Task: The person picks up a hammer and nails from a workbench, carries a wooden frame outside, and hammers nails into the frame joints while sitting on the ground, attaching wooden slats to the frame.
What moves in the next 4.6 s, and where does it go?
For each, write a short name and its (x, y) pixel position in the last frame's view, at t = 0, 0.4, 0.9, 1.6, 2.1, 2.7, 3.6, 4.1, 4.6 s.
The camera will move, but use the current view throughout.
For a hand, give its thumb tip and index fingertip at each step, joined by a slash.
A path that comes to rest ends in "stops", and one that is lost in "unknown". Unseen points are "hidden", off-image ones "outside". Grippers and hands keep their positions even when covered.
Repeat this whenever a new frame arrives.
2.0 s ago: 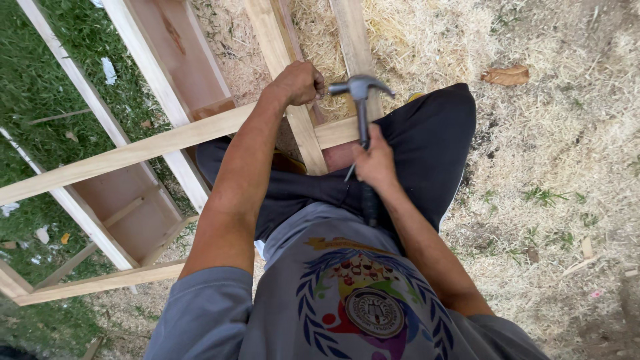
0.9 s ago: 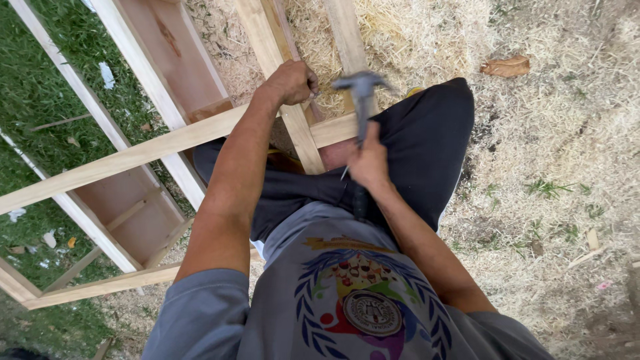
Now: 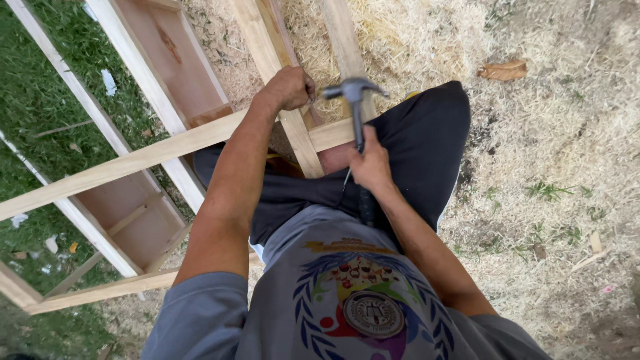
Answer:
claw hammer with black grip: (357, 122) (366, 120) (383, 113) (363, 118) (379, 113) (366, 117) (382, 115) (410, 109) (424, 112)
long steel nail: (347, 177) (348, 173) (351, 165) (347, 174) (353, 167) (349, 172) (351, 165) (363, 155) (370, 150)
left hand: (303, 99)/(310, 98) (304, 97)/(310, 97) (300, 99)/(311, 96) (305, 100)/(310, 97) (304, 109)/(313, 101) (306, 119)/(307, 110) stops
right hand: (353, 150)/(359, 135) (355, 147)/(363, 131) (361, 142)/(374, 125) (356, 146)/(365, 129) (363, 139)/(373, 122) (361, 147)/(368, 132) (363, 141)/(373, 126) (376, 136)/(388, 125) (381, 136)/(394, 125)

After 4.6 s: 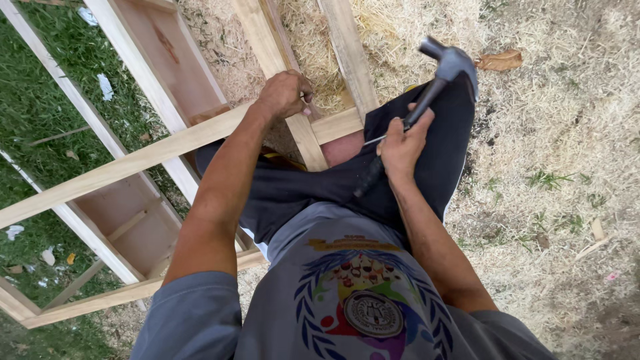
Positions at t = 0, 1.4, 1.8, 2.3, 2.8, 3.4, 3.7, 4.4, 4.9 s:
claw hammer with black grip: (426, 100) (358, 114) (363, 110) (343, 121) (348, 116) (379, 99) (357, 110) (343, 115) (347, 111)
long steel nail: (373, 141) (338, 169) (338, 166) (334, 175) (338, 168) (348, 152) (341, 164) (333, 170) (338, 166)
left hand: (307, 115)/(306, 102) (309, 113)/(305, 100) (308, 113)/(305, 99) (308, 112)/(306, 98) (307, 111)/(305, 97) (285, 97)/(264, 74) (287, 98)/(276, 83) stops
right hand: (383, 126)/(396, 115) (354, 135)/(361, 125) (352, 134)/(360, 122) (345, 140)/(353, 128) (345, 140)/(352, 129) (355, 131)/(363, 120) (349, 136)/(354, 126) (347, 133)/(356, 124) (344, 137)/(351, 128)

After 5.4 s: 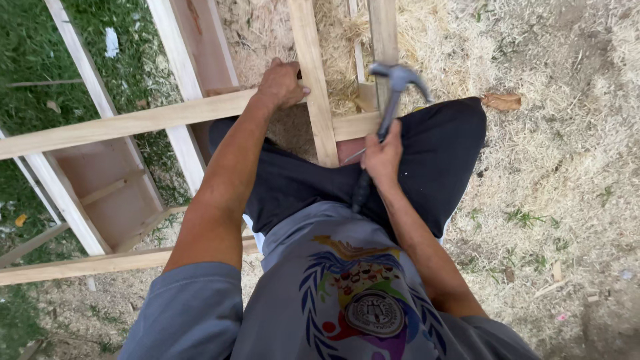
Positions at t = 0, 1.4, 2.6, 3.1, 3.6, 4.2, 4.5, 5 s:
claw hammer with black grip: (391, 108) (380, 115) (382, 116) (361, 117) (348, 114) (323, 121) (341, 120) (372, 107)
long steel nail: (355, 155) (347, 159) (347, 156) (338, 164) hidden hidden hidden hidden
right hand: (367, 136)/(378, 124) (365, 135)/(376, 124) (363, 136)/(374, 126) (350, 140)/(358, 131) (345, 145)/(355, 124) (340, 147)/(340, 126) (349, 147)/(354, 123) (369, 140)/(378, 117)

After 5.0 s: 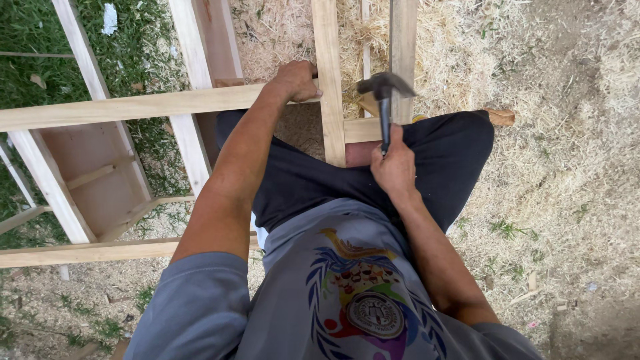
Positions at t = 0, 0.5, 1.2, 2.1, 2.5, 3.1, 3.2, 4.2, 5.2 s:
claw hammer with black grip: (385, 114) (336, 121) (385, 115) (337, 74) (339, 70) (379, 97) (384, 109) (396, 115) (368, 116)
long steel nail: hidden hidden (363, 165) (351, 133) (350, 132) (359, 152) (361, 158) (364, 152) (345, 155)
left hand: (320, 93)/(317, 77) (319, 83)/(316, 82) (319, 97)/(313, 78) (318, 108)/(304, 86) (319, 109)/(303, 87) (328, 98)/(315, 81) (324, 99)/(312, 83) (319, 99)/(313, 78) (317, 99)/(308, 78)
right hand: (379, 146)/(390, 124) (350, 147)/(353, 126) (376, 144)/(385, 127) (347, 108)/(352, 88) (347, 105)/(354, 85) (369, 127)/(379, 111) (376, 137)/(381, 124) (383, 136)/(391, 127) (358, 138)/(370, 127)

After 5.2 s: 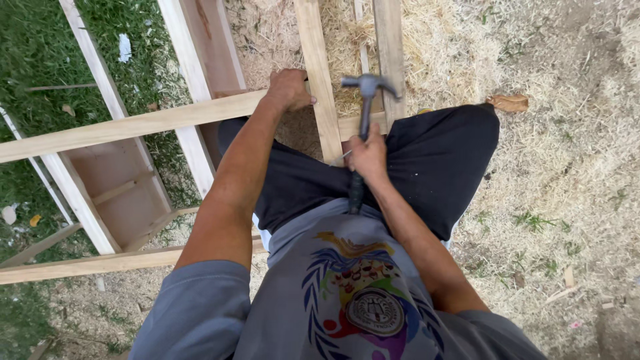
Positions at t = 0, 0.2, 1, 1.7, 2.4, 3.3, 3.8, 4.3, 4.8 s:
claw hammer with black grip: (365, 114) (441, 108) (377, 115) (355, 119) (398, 114) (388, 101) (383, 89) (386, 88) (384, 113)
long steel nail: (346, 154) (382, 131) (350, 156) (328, 166) (347, 142) (365, 155) (353, 141) (357, 139) (363, 164)
left hand: (315, 102)/(305, 83) (315, 102)/(306, 82) (315, 101)/(308, 82) (315, 102)/(307, 82) (314, 102)/(306, 82) (332, 71)/(348, 69) (342, 95)/(357, 89) (348, 70)/(352, 67) (342, 85)/(342, 79)
right hand: (356, 137)/(369, 124) (397, 124)/(409, 120) (361, 137)/(371, 130) (355, 137)/(369, 131) (363, 131)/(378, 124) (368, 123)/(371, 117) (365, 104)/(366, 110) (365, 105)/(371, 109) (368, 134)/(377, 135)

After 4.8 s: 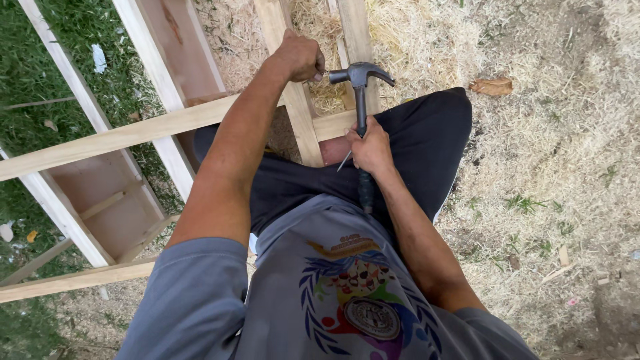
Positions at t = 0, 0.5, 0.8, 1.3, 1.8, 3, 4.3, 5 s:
claw hammer with black grip: (361, 108) (372, 100) (374, 100) (364, 103) (368, 100) (384, 97) (373, 102) (376, 102)
long steel nail: (344, 161) (353, 153) (354, 151) (347, 156) (350, 153) (353, 147) (345, 154) (347, 154)
right hand: (346, 130)/(355, 131) (357, 122)/(364, 122) (358, 120)/(366, 120) (351, 125)/(359, 124) (354, 122)/(362, 122) (365, 122)/(370, 119) (360, 120)/(368, 116) (360, 127)/(367, 121)

